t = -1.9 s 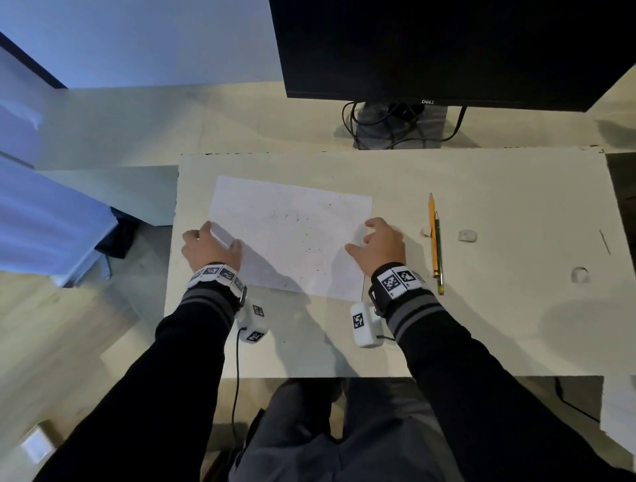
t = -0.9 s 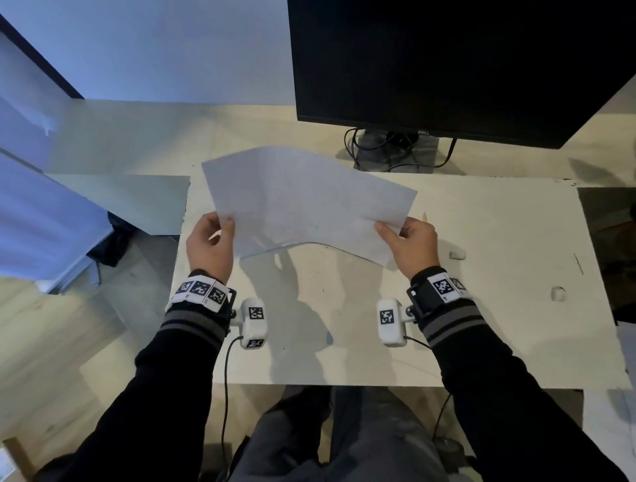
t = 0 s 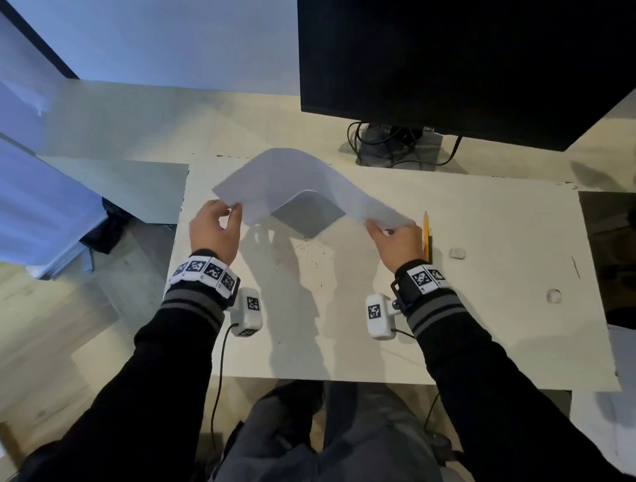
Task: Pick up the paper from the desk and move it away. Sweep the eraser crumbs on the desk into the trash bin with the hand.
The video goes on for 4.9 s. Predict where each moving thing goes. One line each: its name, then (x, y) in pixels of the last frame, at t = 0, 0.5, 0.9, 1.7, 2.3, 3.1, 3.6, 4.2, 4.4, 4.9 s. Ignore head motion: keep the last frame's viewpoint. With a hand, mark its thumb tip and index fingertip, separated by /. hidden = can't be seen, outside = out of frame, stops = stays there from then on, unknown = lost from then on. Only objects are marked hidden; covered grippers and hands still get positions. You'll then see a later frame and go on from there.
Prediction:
white sheet of paper: (303, 177) (286, 192) (307, 184) (461, 247) (497, 287) stops
dark eraser crumbs: (316, 253) (316, 253) (316, 253) (316, 253) (316, 253) (316, 253) (316, 253) (297, 246) stops
left hand: (235, 203)/(237, 209) (238, 208)/(239, 213) (238, 209)/(234, 216) (374, 245)/(370, 243) (348, 262)/(350, 260) (186, 273)/(159, 287) (157, 286)/(165, 307) (152, 287)/(163, 300) (153, 285)/(164, 297) (153, 288)/(163, 303)
right hand: (372, 216)/(380, 222) (379, 230)/(374, 222) (381, 223)/(376, 219) (558, 183)/(561, 202) (499, 220)/(487, 208) (317, 214)/(327, 192) (343, 192)/(356, 179) (304, 227)/(318, 211) (324, 198)/(334, 187) (359, 212)/(384, 204)

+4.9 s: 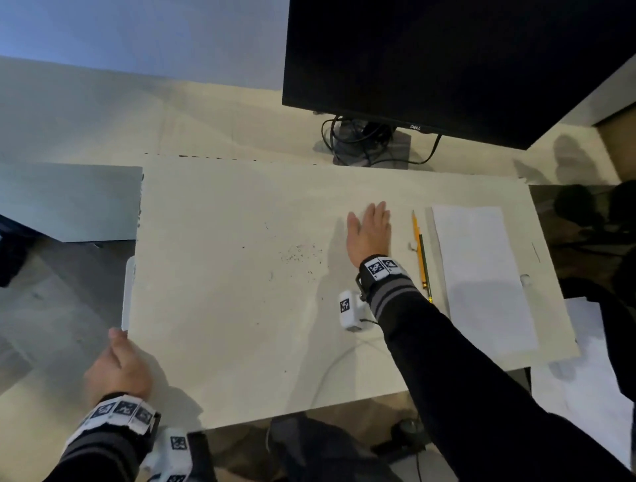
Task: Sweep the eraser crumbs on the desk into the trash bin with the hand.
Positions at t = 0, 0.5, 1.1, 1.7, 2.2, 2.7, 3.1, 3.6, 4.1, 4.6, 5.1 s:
dark eraser crumbs: (299, 254) (299, 254) (299, 254) (299, 254) (299, 254) (300, 254) (300, 253) (300, 253) (298, 253) (286, 257) (286, 257)
green pencil: (425, 264) (425, 264) (425, 264) (425, 264) (425, 264) (425, 264) (425, 264) (434, 264) (435, 250) stops
left hand: (111, 331)/(121, 347) (110, 331)/(121, 353) (150, 344)/(139, 352) (115, 357)/(119, 371) (118, 357)/(122, 371) (121, 356)/(122, 370) (120, 358)/(117, 368) (120, 359)/(122, 368) (119, 358)/(121, 368) (113, 360)/(123, 366) (115, 365)/(135, 375)
right hand: (354, 215)/(375, 205) (335, 253)/(355, 232) (348, 270)/(371, 252) (385, 303)/(398, 291) (329, 297)/(344, 282) (312, 296)/(332, 274) (334, 294)/(354, 273) (393, 275)/(411, 269) (332, 261)/(342, 240) (352, 280)/(361, 268) (332, 284)/(349, 273)

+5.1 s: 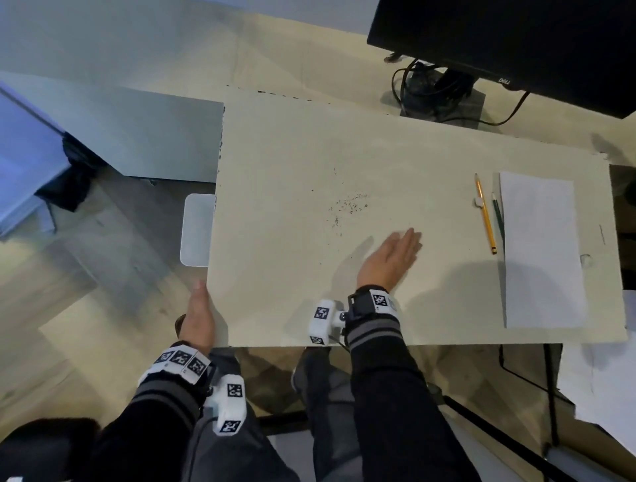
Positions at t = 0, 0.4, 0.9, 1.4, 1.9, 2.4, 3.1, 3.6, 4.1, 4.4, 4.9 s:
dark eraser crumbs: (350, 206) (347, 206) (312, 189) (315, 194) (315, 194) (315, 194) (315, 194) (322, 199) (306, 195) stops
left hand: (197, 281)/(207, 295) (200, 283)/(200, 280) (197, 280)/(199, 278) (201, 281)/(211, 276) (199, 281)/(209, 274) (200, 280)/(210, 274) (202, 282)/(208, 275) (199, 282)/(205, 278) (199, 281)/(210, 277) (198, 279)/(211, 284) (196, 289)/(215, 287)
right hand: (397, 235)/(411, 229) (383, 213)/(404, 212) (318, 191)/(330, 174) (337, 158)/(347, 144) (391, 145)/(398, 131) (293, 146)/(293, 141) (395, 161)/(406, 150) (373, 199)/(389, 196) (326, 181)/(336, 171) (367, 206)/(379, 202) (327, 221)/(344, 214)

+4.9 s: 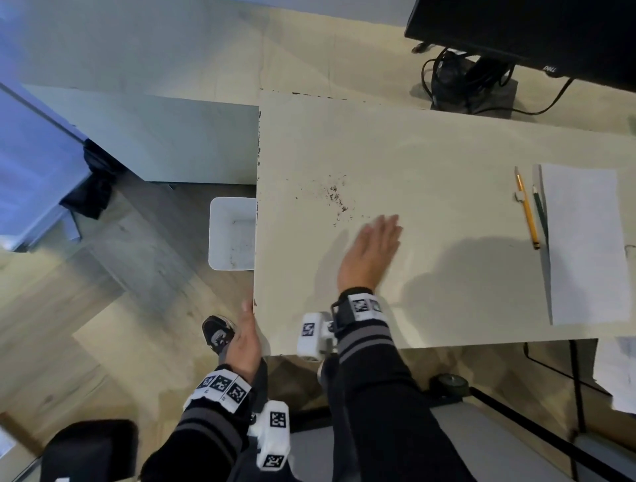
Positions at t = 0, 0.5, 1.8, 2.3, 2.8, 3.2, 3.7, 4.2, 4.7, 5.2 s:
dark eraser crumbs: (336, 198) (322, 187) hidden (313, 196) (314, 195) (300, 196) (279, 198) (256, 199) (258, 220) (258, 220)
left hand: (243, 298)/(256, 294) (248, 304)/(261, 294) (250, 310)/(255, 295) (253, 309)/(258, 296) (257, 309)/(256, 296) (256, 312)/(254, 295) (253, 312)/(254, 294) stops
right hand: (371, 224)/(384, 216) (321, 202)/(324, 186) (298, 188)/(302, 169) (323, 160)/(324, 148) (328, 166)/(332, 150) (275, 171)/(280, 153) (253, 196)/(258, 175) (267, 195)/(265, 175) (307, 193)/(319, 172) (310, 235)/(320, 211)

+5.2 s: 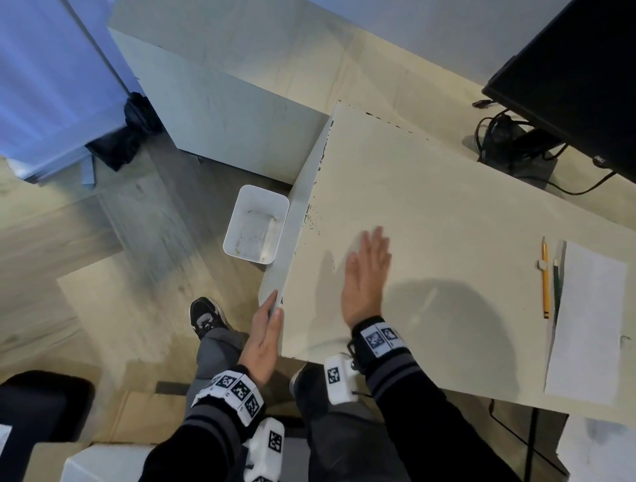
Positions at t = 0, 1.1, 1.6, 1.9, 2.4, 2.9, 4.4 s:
left hand: (276, 308)/(275, 291) (274, 326)/(273, 302) (296, 320)/(281, 283) (294, 322)/(279, 284) (292, 321)/(279, 286) (291, 321)/(277, 285) (291, 327)/(278, 289)
right hand: (354, 250)/(364, 229) (345, 217)/(362, 200) (303, 222)/(311, 195) (336, 213)/(359, 191) (266, 241)/(268, 212) (328, 218)/(346, 188) (273, 216)/(271, 193)

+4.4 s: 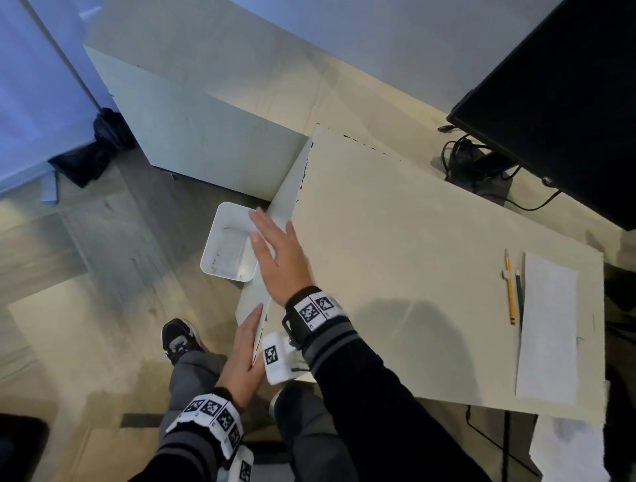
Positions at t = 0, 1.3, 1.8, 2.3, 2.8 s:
right hand: (257, 234)/(254, 211) (303, 264)/(295, 287) (268, 265)/(262, 262) (310, 231)/(340, 208) (285, 233)/(308, 202)

